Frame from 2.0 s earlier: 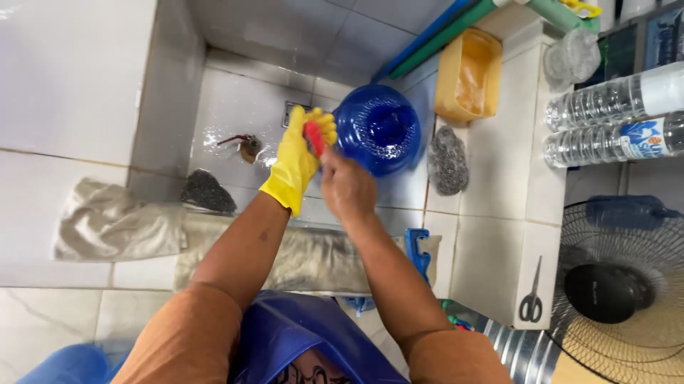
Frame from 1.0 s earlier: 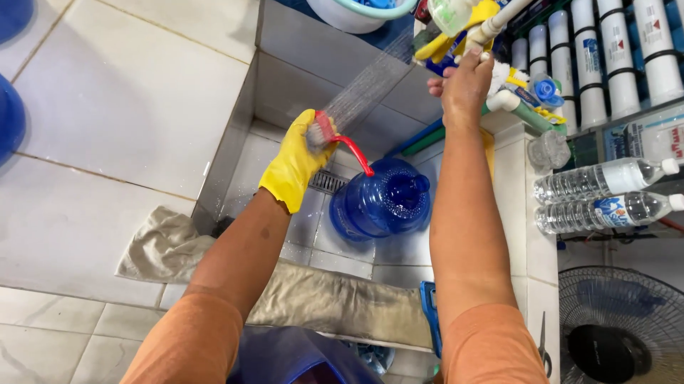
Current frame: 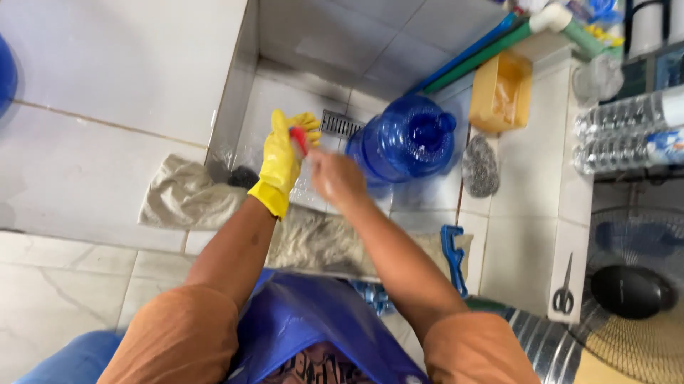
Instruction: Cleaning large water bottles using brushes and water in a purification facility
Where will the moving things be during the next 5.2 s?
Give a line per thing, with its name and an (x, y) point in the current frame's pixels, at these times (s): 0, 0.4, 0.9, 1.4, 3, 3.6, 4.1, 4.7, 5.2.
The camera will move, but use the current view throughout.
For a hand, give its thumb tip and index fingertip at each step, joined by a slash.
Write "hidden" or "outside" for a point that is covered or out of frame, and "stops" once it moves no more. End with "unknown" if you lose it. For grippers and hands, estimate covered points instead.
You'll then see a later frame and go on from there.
small red scrub brush: (300, 142) (300, 152) (305, 156) (336, 132) (324, 137) (326, 144) (339, 142) (338, 141) (336, 134)
blue bottle cap: (298, 126) (295, 131) (301, 131) (318, 142) (313, 148) (310, 144) (330, 137) hidden hidden
left hand: (273, 113)/(306, 113) (281, 109)/(299, 104) (321, 137)/(315, 120) (315, 120)/(325, 123) (305, 114)/(325, 115) (299, 108)/(326, 111) (328, 119)/(351, 135) (315, 111)/(340, 126) (306, 97)/(332, 111)
right hand: (317, 167)/(307, 158) (310, 179)/(301, 157) (314, 183)/(308, 161) (338, 152)/(340, 133) (330, 164)/(322, 142) (334, 177)/(324, 153) (344, 169)/(339, 152) (341, 169)/(335, 163) (335, 166)/(326, 152)

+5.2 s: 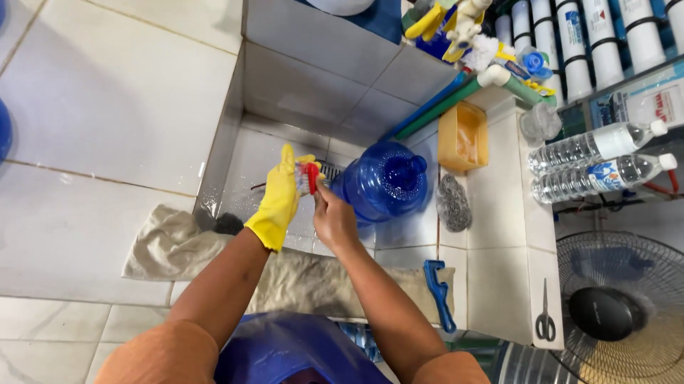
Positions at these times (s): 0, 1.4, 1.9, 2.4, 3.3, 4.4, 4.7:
small red scrub brush: (312, 178) (326, 187) (316, 183) (316, 174) (304, 197) hidden hidden
blue bottle cap: hidden (304, 186) (293, 178) (291, 181) (289, 184) (298, 162) (301, 143)
left hand: (283, 147)/(308, 157) (300, 165)/(313, 167) (272, 154)/(308, 159) (295, 158)/(315, 173) (287, 166)/(302, 167) (293, 143)/(302, 145) (290, 121)/(306, 115)
right hand: (313, 208)/(304, 195) (330, 210)/(321, 193) (319, 205)/(314, 183) (316, 202)/(311, 183) (315, 215)/(306, 193) (446, 112)/(478, 86) unknown

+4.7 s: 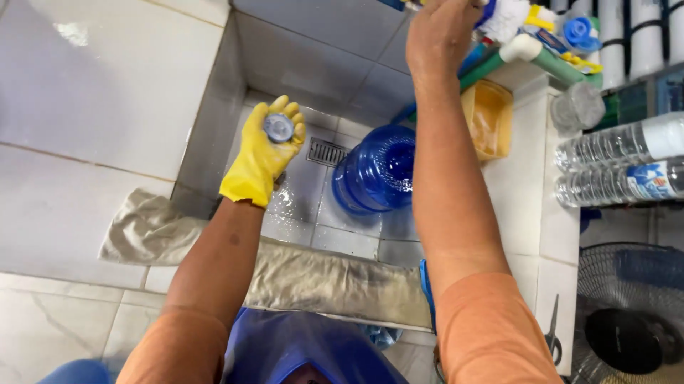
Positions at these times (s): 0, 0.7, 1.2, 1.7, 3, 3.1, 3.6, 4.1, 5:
blue bottle cap: (279, 127) (286, 110) (267, 114) (268, 113) (261, 133) (264, 122) (256, 133) (261, 121) (306, 159)
left hand: (265, 103)/(285, 97) (263, 80)/(291, 78) (246, 84)/(269, 83) (262, 90)/(281, 86) (252, 123)/(265, 114) (256, 110)/(272, 108) (264, 148)/(257, 111) (282, 132)/(277, 116) (293, 191)/(272, 134)

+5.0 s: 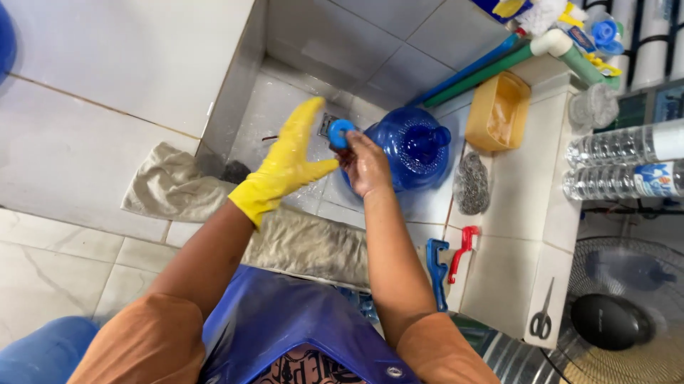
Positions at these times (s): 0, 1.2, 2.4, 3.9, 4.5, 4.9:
large blue water jug: (404, 150) (404, 150) (438, 149) (374, 177) (357, 162) (362, 160)
long blue-handled bottle brush: (465, 70) (465, 70) (604, 235) (395, 237) (377, 274) (399, 234)
left hand: (329, 163)/(317, 104) (287, 177)/(274, 168) (447, 131)/(437, 121) (396, 199)/(400, 209) (390, 190)/(396, 202) (401, 196)/(388, 211)
right hand: (344, 134)/(342, 131) (396, 18)/(403, 20) outside (394, 240)/(397, 258) (362, 342)/(370, 336) (410, 254)/(418, 241)

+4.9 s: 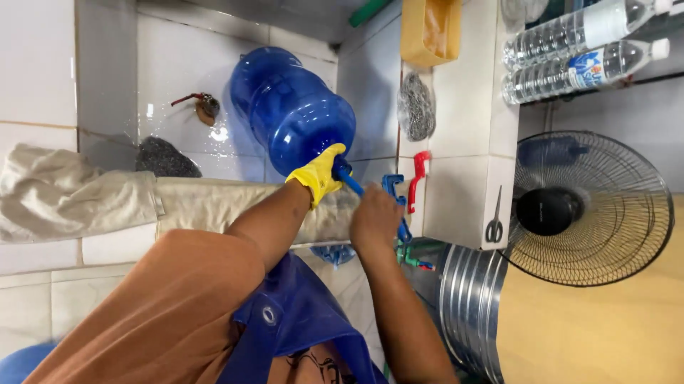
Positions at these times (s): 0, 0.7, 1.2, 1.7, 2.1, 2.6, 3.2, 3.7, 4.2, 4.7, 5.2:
large blue water jug: (292, 113) (304, 99) (292, 87) (282, 80) (267, 74) (272, 75) (272, 64) (272, 67) (257, 59) (252, 56) (254, 48)
long blue-handled bottle brush: (352, 185) (342, 174) (334, 170) (326, 164) (326, 162) (323, 162) (317, 161) (317, 169) (313, 166) (307, 164) (318, 165)
left hand: (345, 145)/(336, 163) (349, 142)/(343, 152) (331, 145)/(326, 148) (320, 169)/(324, 153) (314, 137)/(309, 141) (320, 135)/(308, 141) (319, 131)/(308, 135) (310, 133)/(305, 134) (308, 130)/(284, 131) (304, 117)/(295, 123) (305, 113)/(298, 117)
right hand: (367, 203)/(372, 188) (346, 184)/(338, 186) (346, 195)/(339, 188) (335, 190)/(326, 184) (339, 184)/(332, 184) (338, 186)/(329, 184) (332, 197)/(328, 188) (337, 213)/(331, 199) (335, 212)/(331, 198) (328, 205)/(322, 192) (347, 210)/(337, 201)

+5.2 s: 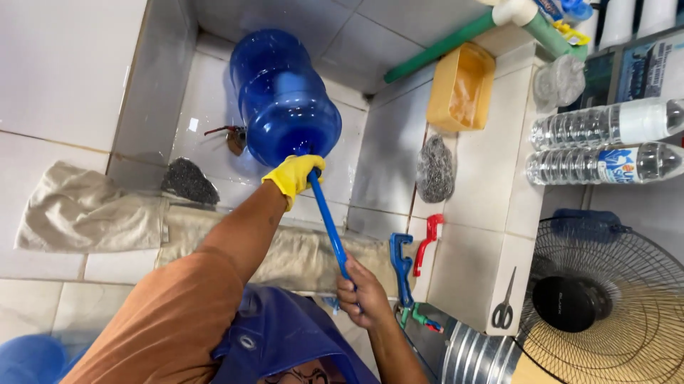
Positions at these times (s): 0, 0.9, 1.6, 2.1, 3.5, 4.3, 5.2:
large blue water jug: (284, 98) (307, 110) (303, 112) (304, 107) (300, 110) (298, 120) (296, 142)
long blue-handled bottle brush: (325, 214) (336, 225) (347, 225) (342, 219) (331, 233) (327, 257) (447, 82)
left hand: (323, 160)/(317, 163) (337, 169)/(331, 175) (341, 174)/(337, 178) (340, 163)/(335, 171) (328, 153)/(329, 160) (339, 158)/(335, 164) (275, 137)/(256, 123)
right hand: (348, 263)/(340, 250) (357, 274)/(354, 256) (374, 284)/(378, 269) (363, 272)/(355, 258) (353, 295)/(337, 283) (320, 265)/(320, 280) (461, 51)/(451, 64)

